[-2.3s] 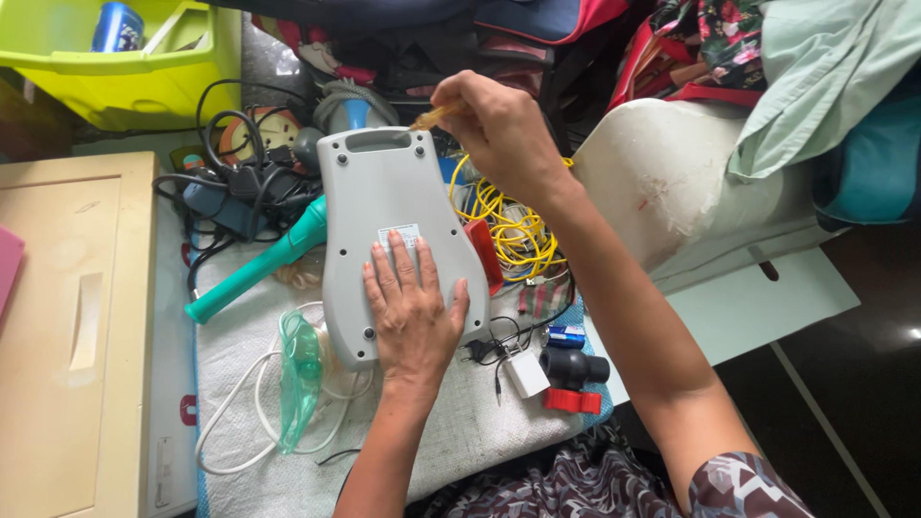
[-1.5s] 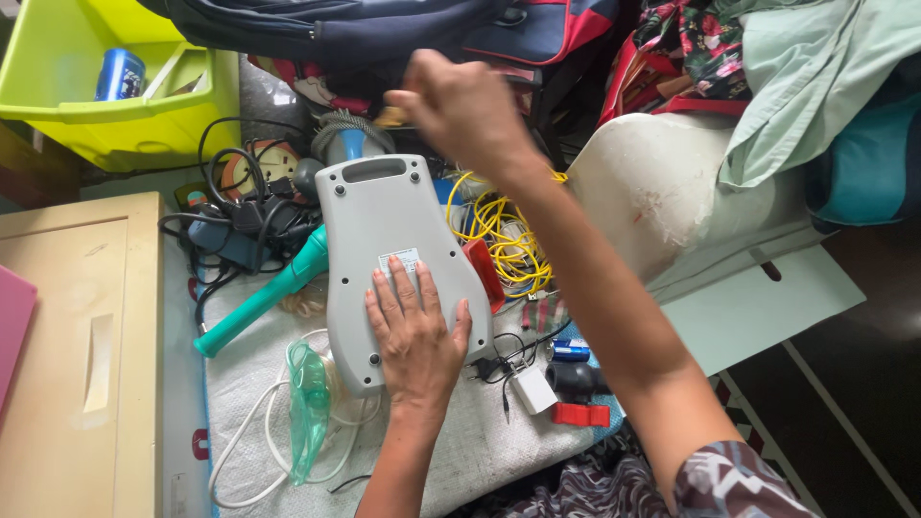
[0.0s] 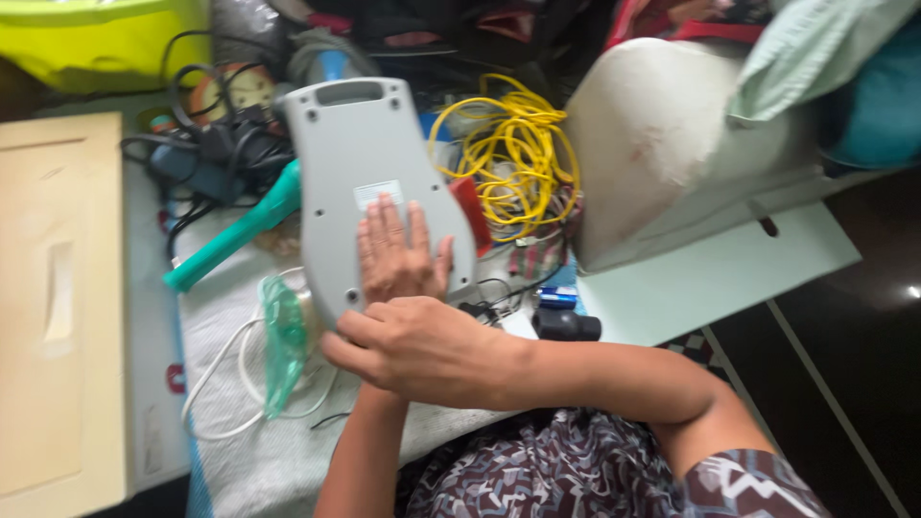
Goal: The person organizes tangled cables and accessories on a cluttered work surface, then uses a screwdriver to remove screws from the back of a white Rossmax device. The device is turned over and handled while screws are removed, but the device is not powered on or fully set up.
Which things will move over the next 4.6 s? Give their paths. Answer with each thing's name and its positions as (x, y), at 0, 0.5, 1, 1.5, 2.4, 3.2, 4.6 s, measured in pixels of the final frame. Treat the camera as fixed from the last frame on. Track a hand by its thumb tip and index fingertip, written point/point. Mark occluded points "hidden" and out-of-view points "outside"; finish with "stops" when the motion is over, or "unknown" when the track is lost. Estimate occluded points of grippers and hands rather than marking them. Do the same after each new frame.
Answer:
amber-handled screwdriver: hidden (554, 246) (521, 282) (551, 240) (500, 104) (433, 66) (438, 49)
left hand: (446, 237)/(409, 200) (429, 234)/(410, 198) (439, 232)/(421, 194) (451, 202)/(428, 164) stops
right hand: (361, 364)/(361, 348) (547, 242)/(554, 232) (497, 289)/(516, 272) (547, 252)/(547, 223) (510, 111)/(510, 89) (429, 59)/(437, 46) (424, 34)/(443, 20)

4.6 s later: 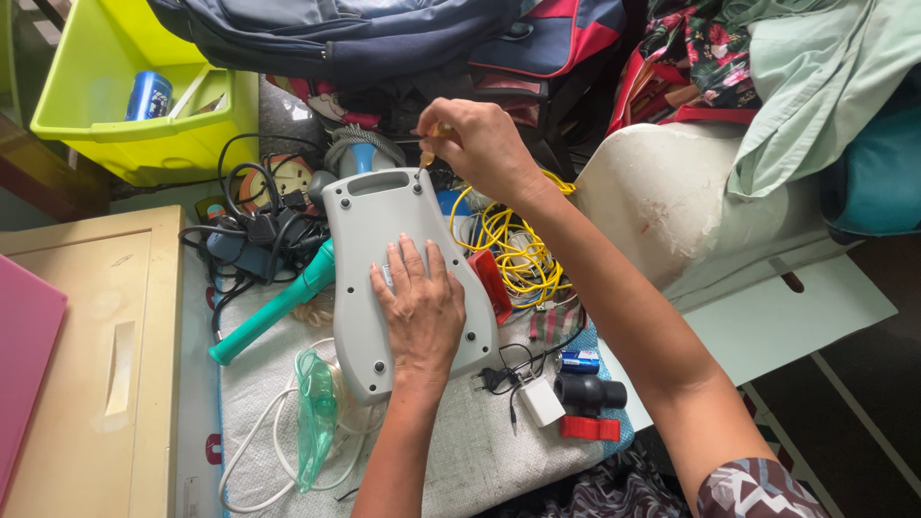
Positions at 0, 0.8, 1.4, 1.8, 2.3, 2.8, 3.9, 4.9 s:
amber-handled screwdriver: (429, 150) (389, 135) (348, 158) (345, 163) (345, 158) (347, 158) (348, 278) (358, 277)
right hand: (416, 140)/(432, 125) (396, 121)/(416, 122) (336, 156)/(347, 140) (334, 166)/(342, 157) (338, 156)/(344, 139) (339, 161)/(353, 148) (348, 278)/(333, 269) (352, 268)/(368, 252)

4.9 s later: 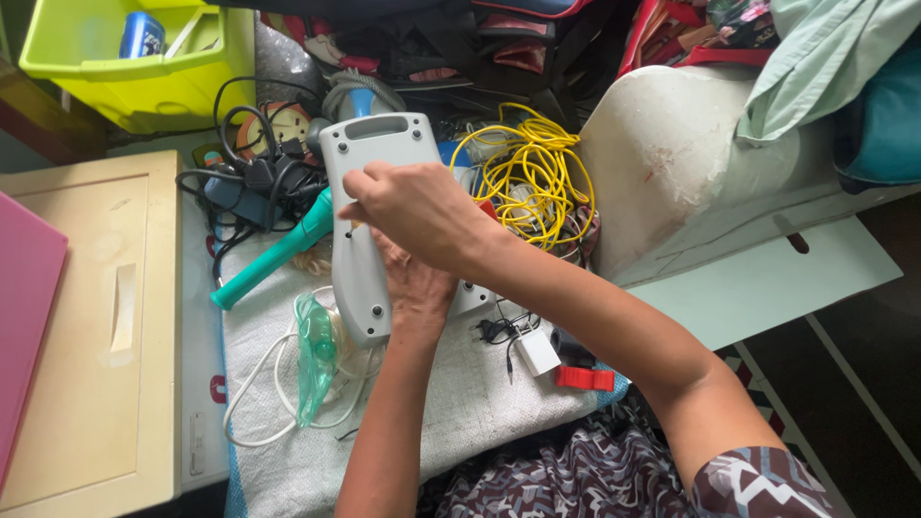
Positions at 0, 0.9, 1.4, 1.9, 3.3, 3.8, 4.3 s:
amber-handled screwdriver: (354, 220) (513, 295) (510, 295) (514, 295) (370, 321) (484, 198) (460, 195)
left hand: (451, 231)/(433, 198) (425, 224)/(417, 203) (427, 223)/(419, 204) (429, 224)/(421, 205) (453, 232)/(431, 198) stops
right hand: (348, 211)/(365, 194) (535, 306)/(533, 295) (519, 305)/(517, 288) (524, 303)/(520, 280) (418, 315)/(377, 312) (499, 198)/(493, 181) (466, 191)/(451, 168)

